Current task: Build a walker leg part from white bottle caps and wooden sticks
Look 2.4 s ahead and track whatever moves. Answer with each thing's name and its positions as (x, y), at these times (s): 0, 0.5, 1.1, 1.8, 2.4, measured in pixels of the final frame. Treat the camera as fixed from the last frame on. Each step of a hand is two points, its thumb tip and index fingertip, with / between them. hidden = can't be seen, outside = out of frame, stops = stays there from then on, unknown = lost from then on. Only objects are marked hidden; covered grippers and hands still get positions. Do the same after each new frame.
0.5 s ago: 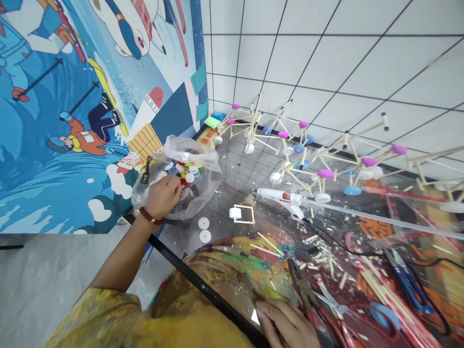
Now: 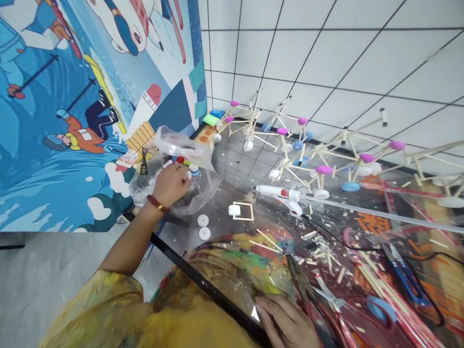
white bottle cap: (188, 175) (195, 238) (193, 235) (194, 233) (197, 238)
left hand: (188, 178)/(188, 172) (194, 243)/(196, 219) (197, 241)/(197, 225) (196, 238)/(197, 223) (201, 243)/(198, 220)
right hand: (267, 309)/(256, 303) (264, 309)/(255, 303) (265, 312)/(256, 306) (266, 313)/(256, 305) (272, 327)/(259, 317)

